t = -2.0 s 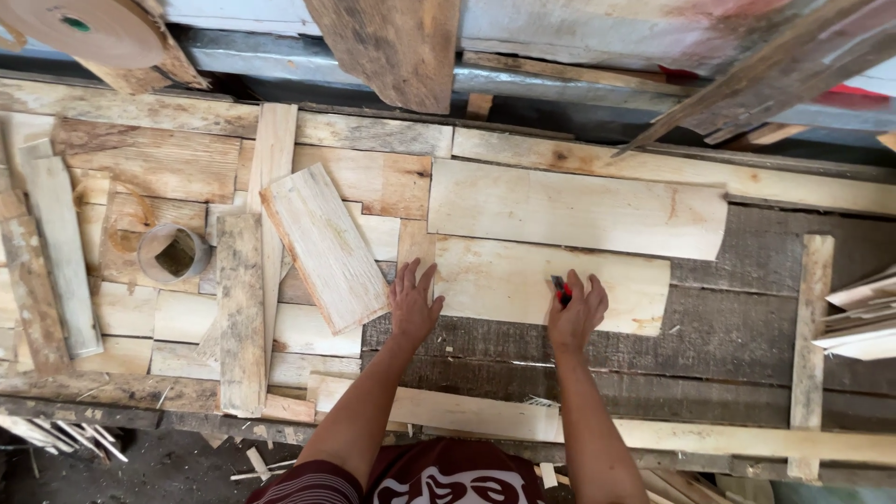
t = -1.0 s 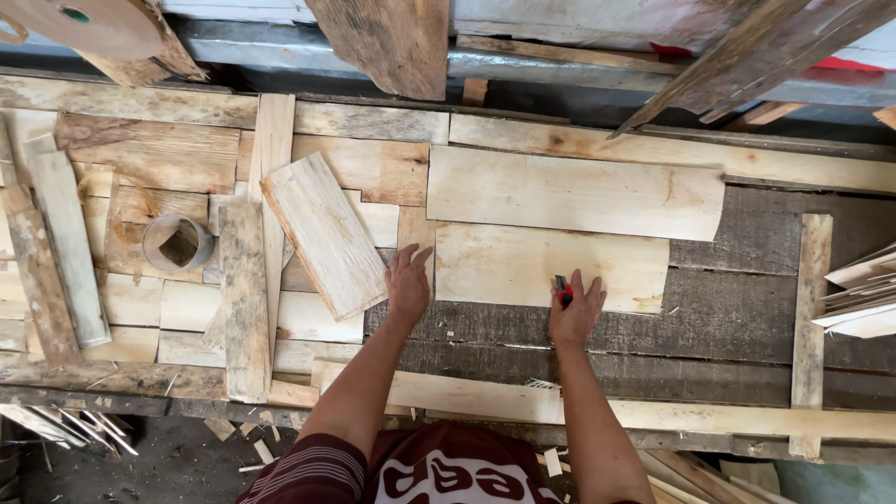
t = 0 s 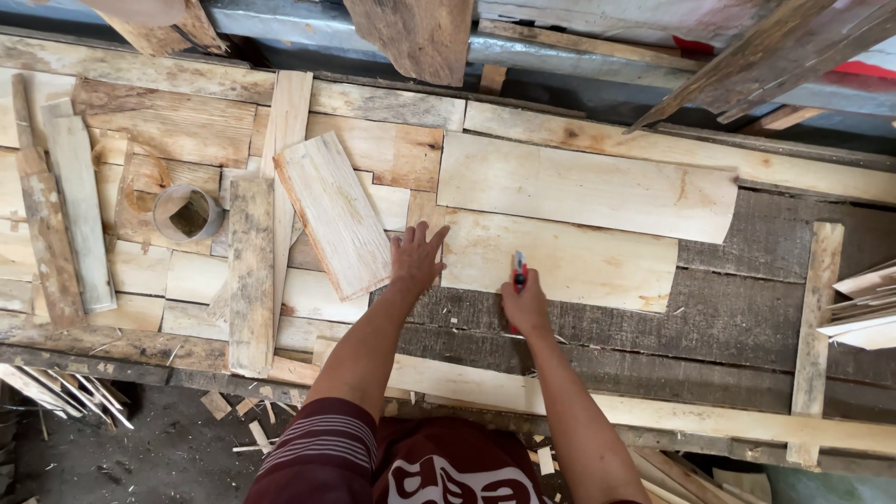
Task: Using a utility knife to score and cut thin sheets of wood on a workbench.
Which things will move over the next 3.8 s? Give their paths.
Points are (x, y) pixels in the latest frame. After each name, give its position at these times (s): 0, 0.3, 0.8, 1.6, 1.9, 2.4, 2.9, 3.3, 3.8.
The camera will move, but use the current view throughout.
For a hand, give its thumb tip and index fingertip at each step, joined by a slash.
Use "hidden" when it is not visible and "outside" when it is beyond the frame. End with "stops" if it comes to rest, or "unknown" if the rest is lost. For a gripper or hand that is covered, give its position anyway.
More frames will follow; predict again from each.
red and black utility knife: (519, 273) (474, 269) (461, 248) (456, 233) stops
left hand: (445, 268)/(445, 226) (442, 259)/(444, 228) (435, 251)/(445, 234) (434, 247)/(449, 232) (437, 245)/(449, 232) (437, 249)/(450, 233) (440, 246)/(450, 234) (444, 243)/(448, 239) (447, 242)/(451, 227)
right hand: (506, 281)/(518, 277) (469, 281)/(477, 256) (457, 260)/(470, 234) (455, 252)/(466, 224) (459, 252)/(468, 224) (456, 249)/(468, 224) (453, 246)/(468, 219) stops

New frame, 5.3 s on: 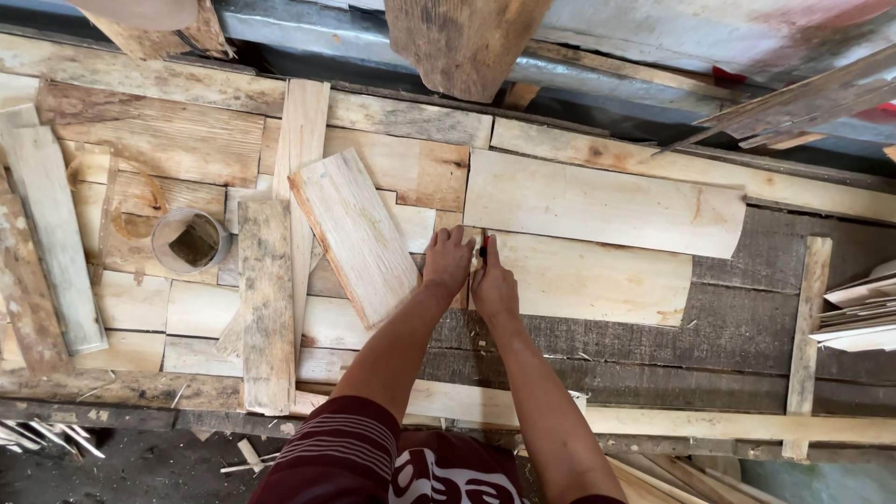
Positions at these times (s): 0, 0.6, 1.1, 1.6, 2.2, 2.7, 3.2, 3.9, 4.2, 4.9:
red and black utility knife: (483, 249) (481, 249) (479, 249) (479, 251) (479, 253) (480, 256) (480, 266) (480, 268) (477, 273) (476, 296)
right hand: (481, 265)/(496, 234) (479, 264)/(494, 233) (474, 262)/(492, 232) (475, 261)/(491, 234) (476, 268)/(492, 236) (477, 270)/(493, 240) (476, 285)/(494, 251) (474, 288)/(492, 254) (474, 293)/(491, 258) (470, 320)/(492, 286)

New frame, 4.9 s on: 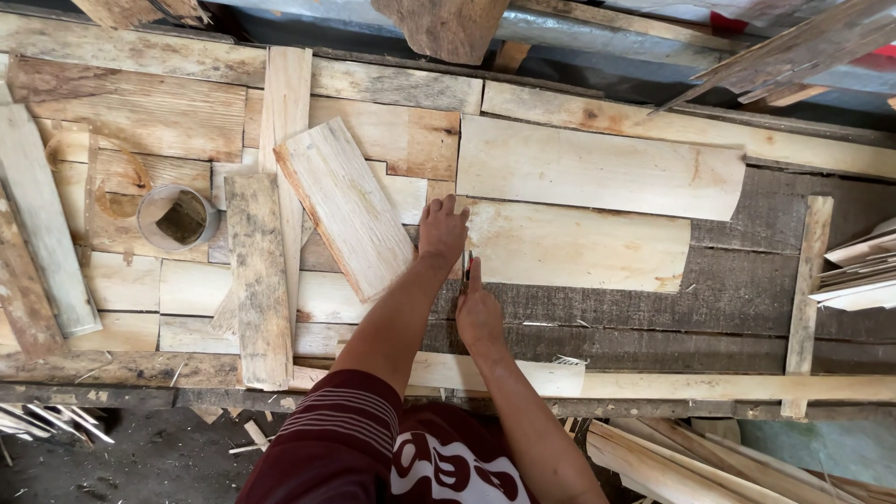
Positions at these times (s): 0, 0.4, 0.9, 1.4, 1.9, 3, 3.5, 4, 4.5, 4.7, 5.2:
red and black utility knife: (468, 270) (467, 282) (467, 295) (479, 296) (504, 210) (512, 211) (522, 235) (512, 249) (504, 246) stops
pale yellowish wood veneer sheet: (574, 245) (574, 245) (574, 245) (574, 245) (574, 245) (591, 253) (598, 264) stops
left hand: (464, 231)/(465, 210) (464, 230)/(465, 210) (464, 230)/(465, 211) (466, 232)/(468, 214) (459, 218)/(468, 206) (477, 255)/(474, 239) (488, 268)/(484, 241) (490, 270)/(489, 239) stops
right hand: (462, 294)/(483, 259) (462, 305)/(482, 267) (460, 318)/(482, 282) (479, 320)/(492, 281) (502, 232)/(515, 195) (519, 233)/(524, 199) (526, 257)/(531, 226) (515, 268)/(521, 236) (507, 263)/(513, 231) stops

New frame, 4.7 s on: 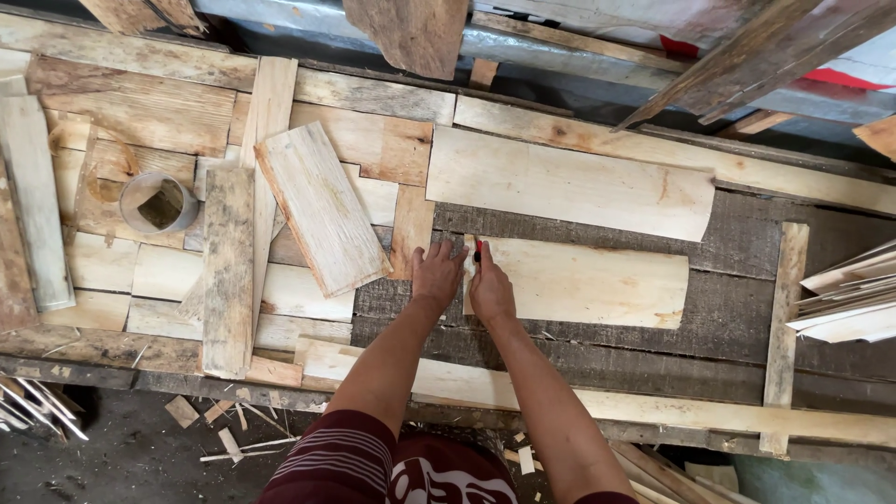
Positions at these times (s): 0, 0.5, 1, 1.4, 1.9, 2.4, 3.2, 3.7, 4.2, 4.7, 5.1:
red and black utility knife: (477, 255) (476, 254) (474, 257) (472, 262) (471, 271) (468, 286) (467, 309) (467, 336) (479, 288) (481, 255) (479, 255)
right hand: (477, 269)/(488, 240) (476, 271)/(485, 239) (474, 269)/(483, 242) (471, 269)/(482, 247) (474, 288)/(480, 256) (469, 304)/(479, 271) (466, 329)/(479, 294) (463, 362)/(480, 322) (479, 310)/(491, 275) (480, 269)/(490, 240) (479, 268)/(488, 239)

